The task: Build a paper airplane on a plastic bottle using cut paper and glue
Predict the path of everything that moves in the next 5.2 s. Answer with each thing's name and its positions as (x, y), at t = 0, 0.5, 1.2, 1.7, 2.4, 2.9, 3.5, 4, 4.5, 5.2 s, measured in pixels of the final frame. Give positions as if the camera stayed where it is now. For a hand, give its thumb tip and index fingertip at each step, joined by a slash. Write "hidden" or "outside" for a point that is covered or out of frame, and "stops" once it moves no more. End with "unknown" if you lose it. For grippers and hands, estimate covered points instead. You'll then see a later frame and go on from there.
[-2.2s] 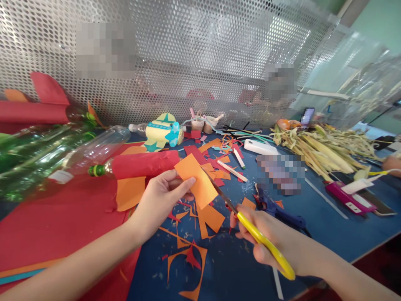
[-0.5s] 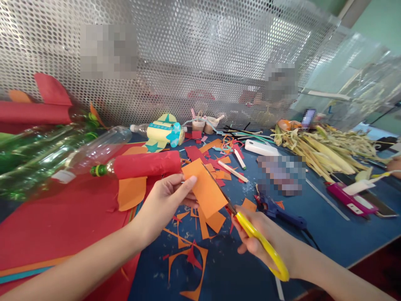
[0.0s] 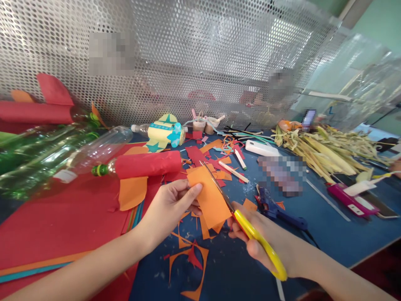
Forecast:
orange paper piece: (209, 196) (209, 197) (214, 198) (239, 209) (245, 242) (246, 241) (244, 237) (235, 232) (233, 237) (233, 247)
scissors with yellow and red handles: (238, 217) (232, 197) (228, 181) (230, 179) stops
tapered orange paper scrap: (218, 227) (218, 227) (218, 227) (218, 227) (218, 227) (216, 205) (216, 207) (209, 203) stops
left hand: (209, 185)/(206, 197) (209, 185)/(206, 198) (211, 190)/(207, 202) (215, 213)/(222, 219) (215, 232)/(221, 235) (217, 236)/(226, 232) (213, 221)/(216, 213) (202, 204)/(208, 192) (231, 280)/(237, 248) (230, 279)/(235, 256)

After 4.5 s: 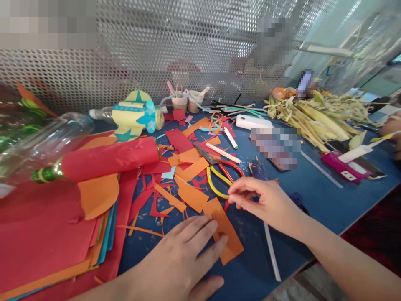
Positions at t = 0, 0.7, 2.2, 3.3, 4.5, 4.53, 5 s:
orange paper piece: (224, 231) (222, 242) (228, 257) (226, 260) (226, 248) stops
cream white marker: (223, 153) (222, 147) (245, 189) (241, 194) (242, 236) (243, 236) (244, 233)
left hand: (223, 279)/(229, 241) (221, 280)/(227, 251) (223, 292)/(227, 234) (222, 296)/(221, 238) (211, 247)/(222, 252) (211, 248)/(222, 253) (211, 250)/(221, 258)
right hand: (231, 200)/(230, 200) (228, 152)/(227, 151) (224, 186)/(225, 185) (221, 190)/(222, 190) (208, 261)/(227, 238) stops

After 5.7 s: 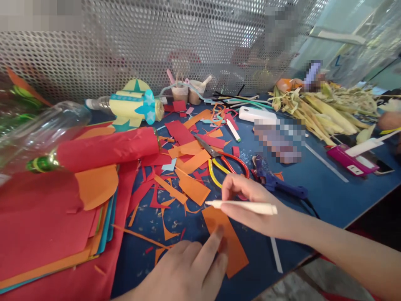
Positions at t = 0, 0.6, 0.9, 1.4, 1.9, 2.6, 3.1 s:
cream white marker: (242, 207) (242, 219) (242, 220) (243, 221) (250, 219) (263, 221) (243, 223)
left hand: (206, 265)/(224, 253) (212, 265)/(227, 254) (210, 264)/(225, 254) (210, 259)/(227, 250) (211, 259)/(226, 253) (212, 258)/(225, 254) (211, 265)/(228, 252)
right hand: (220, 205)/(228, 202) (219, 218)/(229, 219) (219, 219)/(229, 221) (220, 215)/(230, 220) (229, 206)/(240, 216) (235, 210)/(248, 219) (220, 220)/(230, 222)

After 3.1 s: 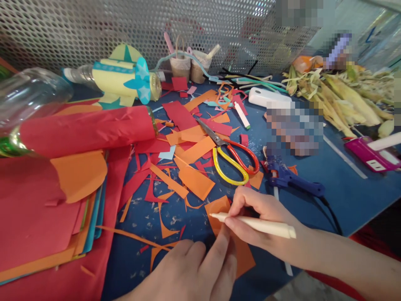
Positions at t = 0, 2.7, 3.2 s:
cream white marker: (254, 224) (263, 288) (294, 268)
right hand: (227, 220)/(238, 222) (237, 260)/(262, 291) (259, 245)/(264, 258)

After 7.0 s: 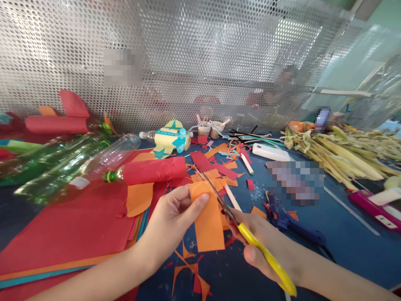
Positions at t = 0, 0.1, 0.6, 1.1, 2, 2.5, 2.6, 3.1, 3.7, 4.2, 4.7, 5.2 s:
orange paper piece: (208, 217) (210, 219) (210, 219) (209, 216) (195, 201) (191, 193) (190, 193) (193, 179) (190, 175) (198, 183) stops
scissors with yellow and red handles: (241, 227) (240, 227) (239, 226) (239, 226) (245, 224) (246, 224) (246, 224) (248, 215) stops
left hand: (214, 196)/(214, 196) (214, 197)/(213, 200) (214, 197)/(211, 197) (213, 197)/(212, 197) (204, 186)/(205, 197) (202, 181)/(202, 181) (203, 181)/(201, 183) (169, 153)/(192, 167) (197, 178)/(200, 187) (204, 186)/(206, 193) (206, 188)/(207, 197) (204, 188)/(207, 198)
right hand: (245, 255)/(217, 234) (246, 255)/(217, 237) (237, 248)/(226, 241) (236, 242)/(243, 243) (246, 243)/(252, 241) (245, 241)/(254, 239) (245, 237)/(254, 237) (249, 224)/(253, 232) (258, 237)/(249, 236) (259, 243)/(244, 237) unknown

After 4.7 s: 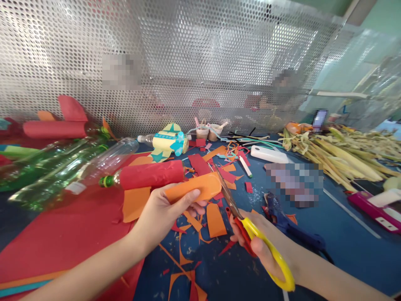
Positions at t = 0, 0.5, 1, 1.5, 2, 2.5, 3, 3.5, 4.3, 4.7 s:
orange paper piece: (194, 189) (194, 189) (193, 189) (191, 188) (187, 184) (184, 180) (181, 178) (182, 178) (188, 185) (198, 195)
scissors with yellow and red handles: (243, 223) (244, 223) (246, 223) (245, 224) (245, 225) (243, 227) (242, 228) (242, 226) (241, 228) (247, 205)
left hand: (202, 192)/(204, 202) (200, 193)/(203, 203) (200, 191)/(202, 203) (195, 186)/(197, 194) (190, 182)/(191, 182) (186, 177)/(188, 176) (183, 173)/(186, 174) (186, 174)/(188, 174) (193, 182)/(193, 181) (203, 190)/(206, 191)

